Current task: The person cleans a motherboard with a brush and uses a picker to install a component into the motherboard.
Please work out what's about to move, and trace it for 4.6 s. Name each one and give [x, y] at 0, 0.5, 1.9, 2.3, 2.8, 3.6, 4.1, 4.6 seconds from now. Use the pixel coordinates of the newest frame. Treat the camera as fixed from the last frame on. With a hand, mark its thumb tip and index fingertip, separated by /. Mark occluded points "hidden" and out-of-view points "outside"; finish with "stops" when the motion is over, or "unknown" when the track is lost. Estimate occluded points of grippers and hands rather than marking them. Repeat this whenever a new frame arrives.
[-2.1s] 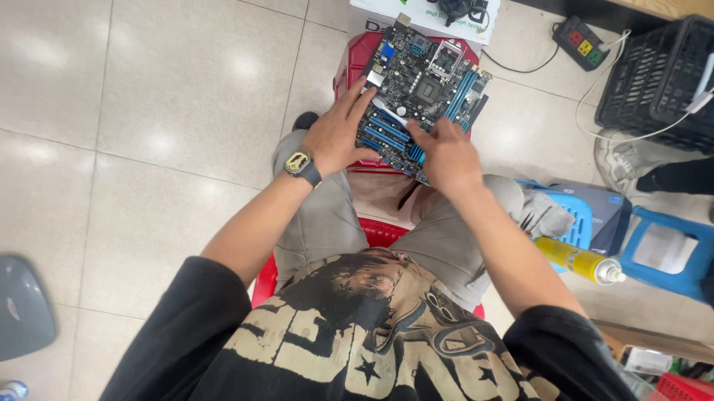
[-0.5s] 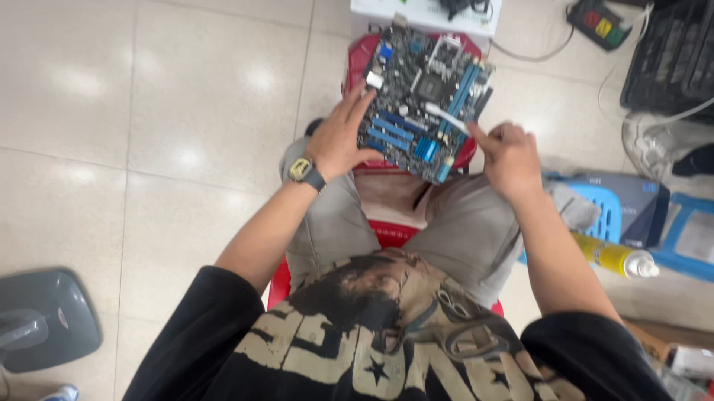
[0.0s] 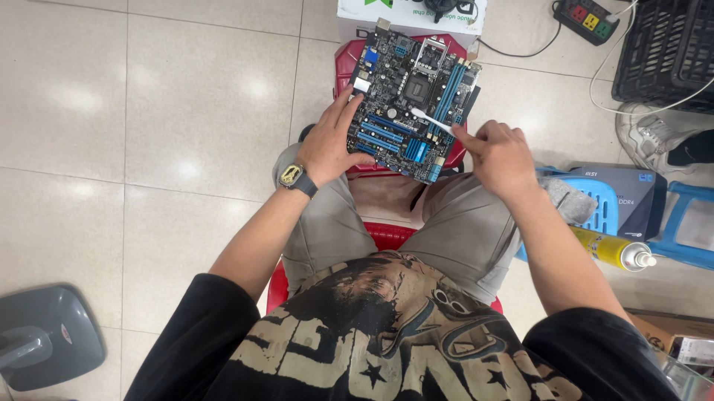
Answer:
white toothbrush: [440, 124] [419, 91] [389, 103] [397, 143] [396, 121] [405, 141] [402, 139] [398, 144]
left hand: [375, 161]/[362, 95] [378, 154]/[365, 107] [376, 145]/[365, 109] [374, 140]/[365, 109] [374, 142]/[365, 110] [380, 167]/[372, 130] [378, 166]/[374, 145] [378, 168]/[372, 147]
right hand: [475, 146]/[458, 135] [431, 124]/[429, 106] [399, 138]/[394, 115] [405, 175]/[400, 154] [406, 153]/[403, 135] [411, 175]/[410, 154] [407, 174]/[405, 153] [404, 175]/[402, 156]

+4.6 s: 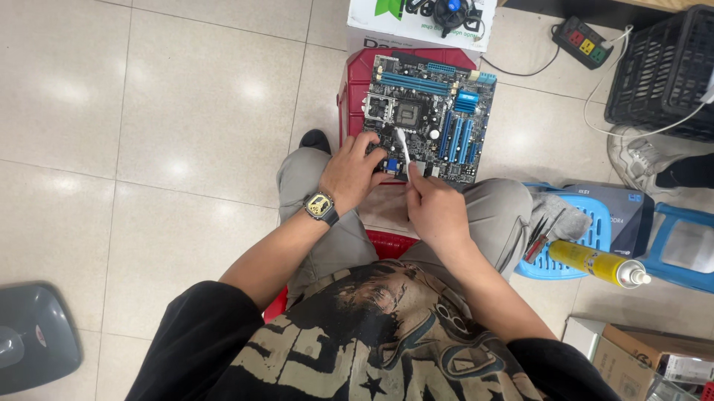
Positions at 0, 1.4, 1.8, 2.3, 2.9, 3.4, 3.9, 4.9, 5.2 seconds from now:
white toothbrush: [406, 156] [417, 156] [427, 152] [462, 149] [566, 173] [561, 234] [560, 233] hidden hidden
black tweezers (picker): [537, 231] [537, 231] [537, 231] [537, 231] [537, 231] [537, 231] [537, 231] [563, 204] [555, 215]
left hand: [384, 178]/[380, 157] [386, 176]/[379, 156] [382, 175]/[380, 157] [378, 173]/[379, 156] [344, 187]/[340, 164] [345, 188]/[344, 167] [345, 192]/[343, 169] [349, 192]/[359, 157] [455, 96]/[479, 87]
right hand: [411, 187]/[409, 168] [422, 191]/[418, 171] [433, 187]/[428, 168] [463, 184]/[466, 161] [556, 181]/[547, 185] [542, 246]/[544, 252] [529, 240]/[535, 243] [563, 204]/[559, 206] [553, 212]/[554, 215]

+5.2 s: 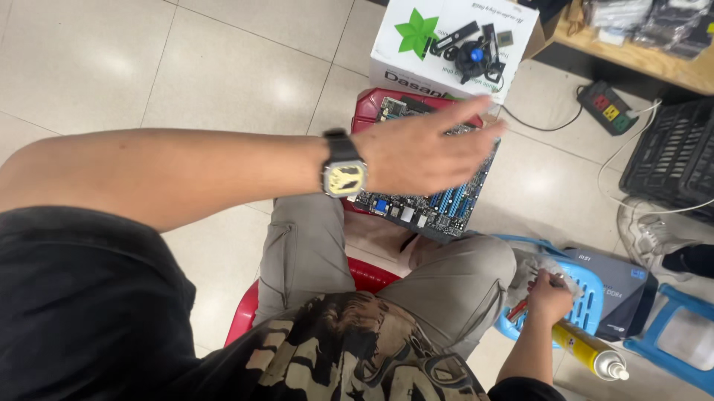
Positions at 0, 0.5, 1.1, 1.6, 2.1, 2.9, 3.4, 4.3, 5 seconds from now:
black tweezers (picker): [547, 278] [585, 236] [555, 60] [534, 59] [524, 55] [556, 54] [604, 60] [518, 181] hidden
square CPU chip: [504, 38] [504, 38] [504, 38] [504, 38] [504, 38] [526, 26] [555, 33] hidden hidden
left hand: [446, 157]/[470, 154] [403, 199]/[405, 199] [327, 244]/[337, 237] [324, 244]/[338, 242] [321, 249]/[337, 246] [331, 242]/[342, 241] [324, 248]/[338, 241] [327, 247]/[345, 238] [338, 226]/[350, 226]
right hand: [545, 275]/[545, 278] [584, 228]/[589, 233] [550, 53]/[552, 59] [539, 55]/[539, 62] [533, 55]/[532, 59] [556, 48]/[558, 50] [607, 58]/[611, 62] [513, 175]/[513, 179] [464, 155]/[473, 146]

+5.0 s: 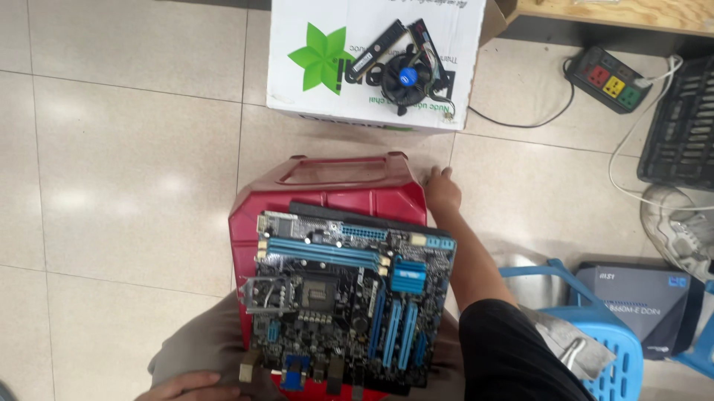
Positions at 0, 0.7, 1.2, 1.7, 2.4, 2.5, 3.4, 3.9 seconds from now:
black tweezers (picker): hidden hidden [511, 333] [414, 378] [381, 377] [376, 374] [424, 311] [424, 310]
square CPU chip: hidden [440, 194] [533, 326] [379, 400] [333, 361] [325, 360] [309, 295] [314, 286]
left hand: outside outside outside outside/[372, 391] [335, 350]/[339, 333] [328, 350]/[328, 333] [312, 298]/[319, 277] [312, 295]/[321, 273]
right hand: [426, 187]/[436, 171] [437, 198]/[452, 196] [553, 302]/[504, 286] [422, 338]/[390, 327] [367, 338]/[353, 326] [362, 333]/[367, 333] [383, 296]/[374, 277] [382, 296]/[375, 279]

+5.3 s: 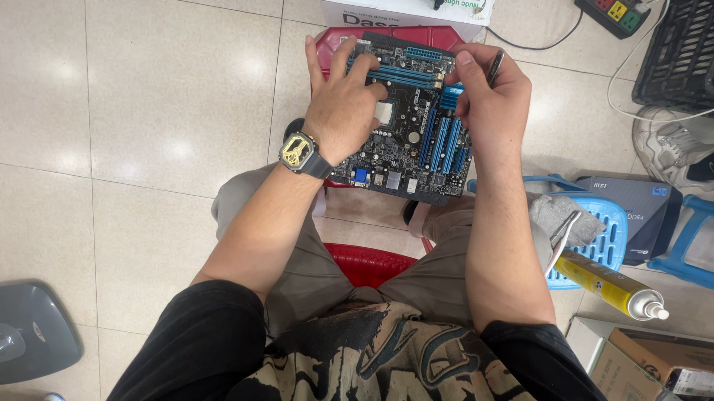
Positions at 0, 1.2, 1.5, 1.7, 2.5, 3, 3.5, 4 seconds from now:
black tweezers (picker): [493, 69] [489, 70] [491, 70] [489, 70] [488, 71] [461, 86] [404, 113] hidden
square CPU chip: [383, 113] [390, 116] hidden hidden hidden [392, 95] [392, 99] [385, 111]
left hand: [376, 125]/[381, 104] [377, 106]/[390, 100] [374, 113]/[388, 107] [371, 111]/[385, 106] [395, 101]/[391, 94] [388, 87]/[392, 84] [388, 86]/[390, 83] [385, 68]/[378, 56]
right hand: [464, 56]/[454, 53] [459, 58]/[450, 56] [462, 58]/[452, 55] [461, 57]/[451, 56] [459, 59]/[450, 57] [426, 84]/[429, 65] [394, 118]/[398, 79] [387, 126]/[392, 98]

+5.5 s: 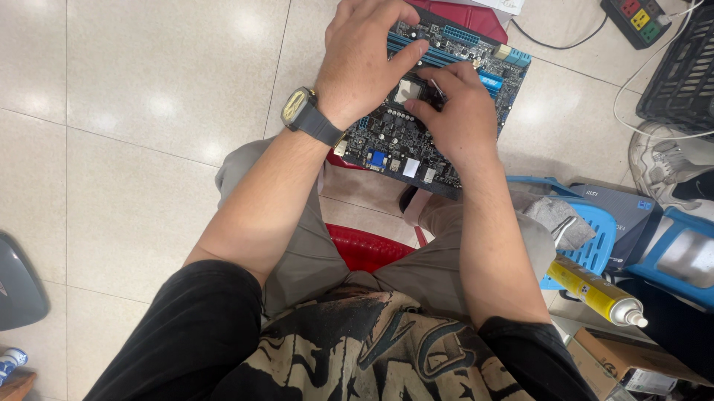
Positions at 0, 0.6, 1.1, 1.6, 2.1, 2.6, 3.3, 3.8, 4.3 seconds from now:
black tweezers (picker): [436, 92] [425, 100] [424, 101] [423, 101] [425, 95] [490, 73] [484, 77] [477, 82] [477, 80]
square CPU chip: [407, 92] [406, 91] [406, 91] [406, 92] [407, 92] [452, 56] [427, 87] [419, 83] [419, 79]
left hand: [423, 43]/[414, 25] [425, 45]/[413, 28] [425, 44]/[416, 28] [425, 44]/[416, 28] [426, 43]/[416, 27] [440, 48]/[429, 47] [437, 68]/[435, 50] [427, 103]/[425, 66] [407, 98]/[426, 58]
right hand: [408, 102]/[419, 71] [407, 100]/[413, 79] [407, 100]/[413, 79] [407, 99]/[412, 80] [408, 106]/[419, 76] [457, 60]/[465, 45] [440, 75]/[448, 71] stops

